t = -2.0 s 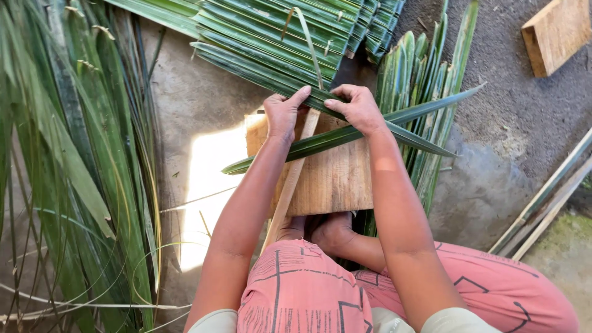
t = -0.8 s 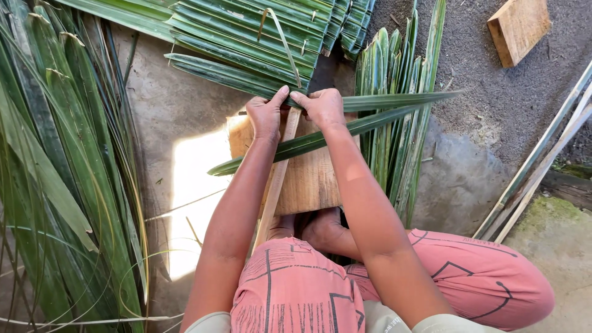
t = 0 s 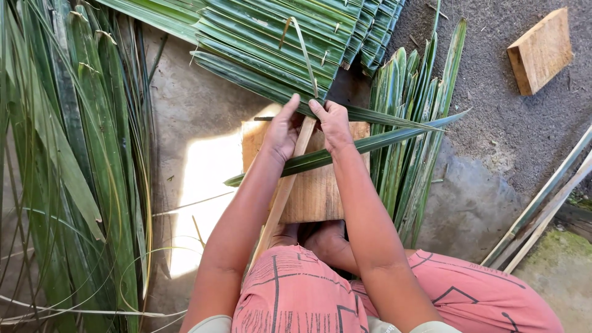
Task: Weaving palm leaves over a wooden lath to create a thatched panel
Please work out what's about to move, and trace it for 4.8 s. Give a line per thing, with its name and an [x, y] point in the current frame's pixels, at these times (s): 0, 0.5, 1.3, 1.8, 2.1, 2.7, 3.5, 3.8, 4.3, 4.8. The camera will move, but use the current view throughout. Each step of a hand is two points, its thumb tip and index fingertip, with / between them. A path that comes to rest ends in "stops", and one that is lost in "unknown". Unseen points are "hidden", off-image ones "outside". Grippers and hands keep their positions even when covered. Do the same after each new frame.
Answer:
long green palm leaflet: [301, 102] [254, 83] [252, 92] [253, 90] [253, 92] [253, 93] [255, 93] [250, 95] [257, 83] [261, 70]
thin pale stitching strip: [306, 54] [306, 54] [306, 54] [318, 50] [312, 47] stops
left hand: [297, 94]/[306, 102] [234, 80]/[239, 91] [297, 96]/[296, 104] [299, 96]/[298, 106] [294, 97]/[294, 105] [292, 97]/[291, 105] [294, 97]/[294, 105] [287, 99]/[288, 111] [295, 89]/[292, 101] [298, 76]/[296, 89]
right hand: [313, 100]/[312, 101] [313, 101]/[313, 102] [313, 95]/[327, 86] [329, 93]/[327, 89] [328, 94]/[333, 101] [325, 101]/[330, 98] [332, 101]/[338, 106] [318, 116]/[310, 119] [325, 105]/[315, 110] [325, 99]/[316, 113]

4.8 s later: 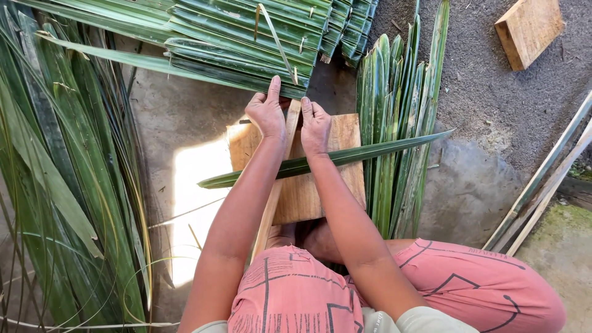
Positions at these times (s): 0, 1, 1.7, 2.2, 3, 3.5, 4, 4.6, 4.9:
long green palm leaflet: [324, 160] [324, 160] [324, 160] [306, 165] [278, 118] [285, 115] [282, 112] [287, 106] [288, 105]
left hand: [275, 79]/[276, 92] [278, 74]/[274, 90] [278, 84]/[278, 98] [265, 76]/[268, 91] [253, 123]/[258, 137] [278, 103]/[276, 112] [277, 102]/[275, 108] [279, 97]/[278, 103] [277, 97]/[276, 106]
right hand: [304, 99]/[297, 115] [295, 79]/[297, 77] [309, 85]/[317, 99] [322, 172]/[323, 154] [303, 121]/[304, 115] [297, 118]/[304, 114] [298, 114]/[307, 110] [302, 113]/[310, 105] [309, 117]/[310, 114]

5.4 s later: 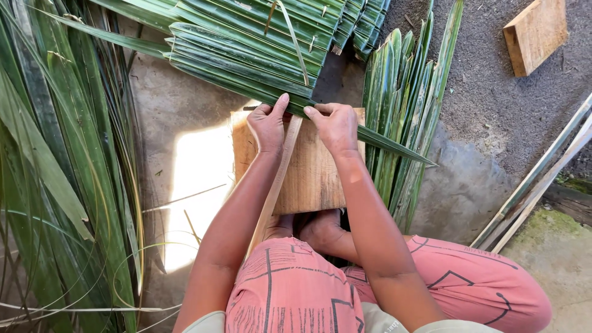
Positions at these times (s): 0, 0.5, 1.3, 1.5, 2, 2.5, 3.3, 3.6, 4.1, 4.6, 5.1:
long green palm leaflet: [300, 105] [291, 102] [284, 99] [242, 85] [239, 82] [241, 85] [245, 81] [243, 81] [243, 80] stops
left hand: [285, 95]/[283, 103] [281, 95]/[279, 104] [252, 90]/[262, 111] [173, 83]/[180, 74] [284, 88]/[281, 98] [281, 88]/[279, 96] [289, 84]/[285, 94] [286, 83]/[284, 96] [288, 79]/[283, 96] [283, 79]/[277, 98] [293, 73]/[285, 82]
right hand: [307, 112]/[315, 109] [296, 103]/[304, 105] [296, 96]/[297, 99] [298, 98]/[299, 101] [295, 97]/[303, 95] [306, 113]/[309, 102] [311, 106]/[313, 82] [319, 87]/[319, 84] [307, 84]/[309, 82] [300, 76]/[301, 75] [298, 76]/[299, 75]

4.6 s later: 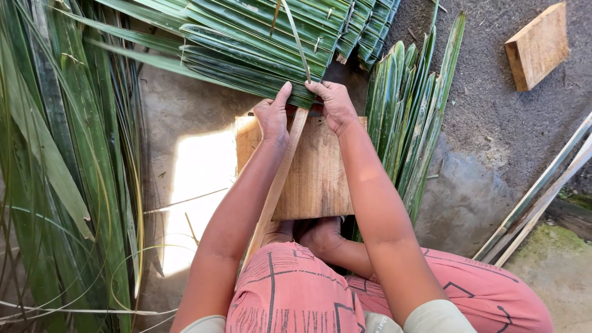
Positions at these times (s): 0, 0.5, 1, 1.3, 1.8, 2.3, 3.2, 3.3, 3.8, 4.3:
thin pale stitching strip: [298, 40] [298, 40] [299, 34] [293, 29] [337, 103] [315, 109] [303, 103] [304, 92] [306, 99] [300, 90]
thatched palm panel on wooden lath: [264, 39] [260, 45] [253, 42] [250, 44] [248, 46] [252, 43] [254, 42] [254, 44] [255, 41] [263, 28]
left hand: [290, 83]/[283, 102] [301, 79]/[291, 87] [287, 80]/[286, 82] [287, 79]/[287, 83] [284, 80]/[285, 87] [286, 79]/[287, 85] [289, 79]/[289, 87] [289, 79]/[290, 85] [290, 72]/[285, 82] [288, 83]/[278, 93]
right hand: [307, 81]/[307, 80] [304, 82]/[305, 81] [277, 38]/[274, 22] [260, 24]/[263, 21] [311, 72]/[313, 71] [303, 75]/[303, 73] [297, 78]/[298, 77] [295, 76]/[300, 74] [302, 90]/[303, 93] [325, 78]/[319, 76]

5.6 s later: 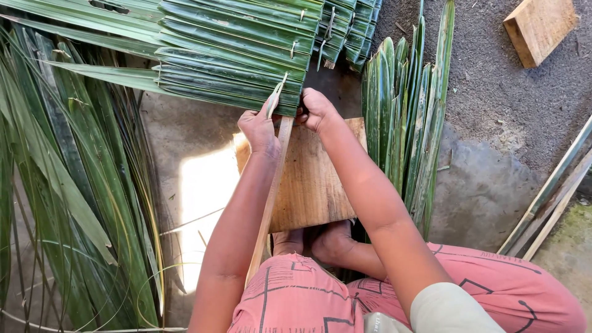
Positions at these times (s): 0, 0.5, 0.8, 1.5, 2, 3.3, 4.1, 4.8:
thin pale stitching strip: [277, 96] [279, 96] [281, 98] [284, 100] [272, 111] [278, 78] [253, 91] [261, 82]
thatched palm panel on wooden lath: [240, 50] [241, 52] [242, 54] [239, 53] [243, 49] [239, 46] [239, 36] [248, 38]
left hand: [275, 96]/[266, 109] [274, 95]/[265, 108] [275, 94]/[266, 105] [276, 98]/[271, 107] [278, 97]/[273, 105] [267, 86]/[265, 84] [273, 87]/[272, 96] [281, 87]/[279, 97]
right hand: [291, 95]/[292, 97] [292, 96]/[294, 99] [292, 95]/[292, 99] [290, 106]/[290, 95] [276, 130]/[276, 128] [252, 73]/[250, 71] [246, 77]/[245, 76] [275, 111]/[278, 137]

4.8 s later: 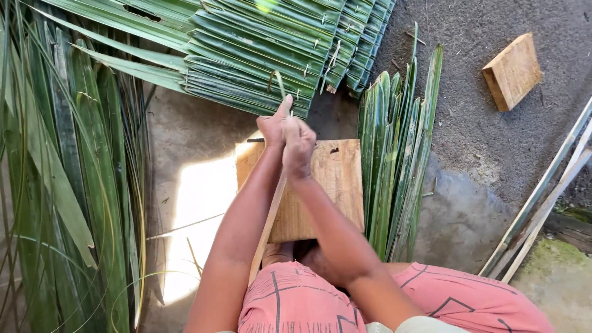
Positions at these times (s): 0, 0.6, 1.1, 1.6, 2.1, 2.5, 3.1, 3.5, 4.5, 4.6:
thin pale stitching strip: [282, 91] [290, 114] [292, 91] stops
thatched palm panel on wooden lath: [264, 54] outside outside outside [281, 60] stops
left hand: [288, 102]/[284, 111] [299, 95]/[293, 109] [285, 120]/[301, 142] [300, 123]/[313, 148] [290, 115]/[297, 129] [255, 119]/[262, 118] [257, 118]/[264, 115] [258, 120]/[264, 117] [265, 125]/[270, 121] [265, 125]/[270, 122]
right hand: [288, 120]/[288, 143] [296, 126]/[289, 148] [313, 88]/[303, 92] [314, 95]/[321, 84] [361, 111]/[357, 114] [394, 145]/[395, 142] [407, 164]/[412, 164] [386, 163]/[403, 165] [378, 160]/[390, 154] [379, 162]/[392, 156]

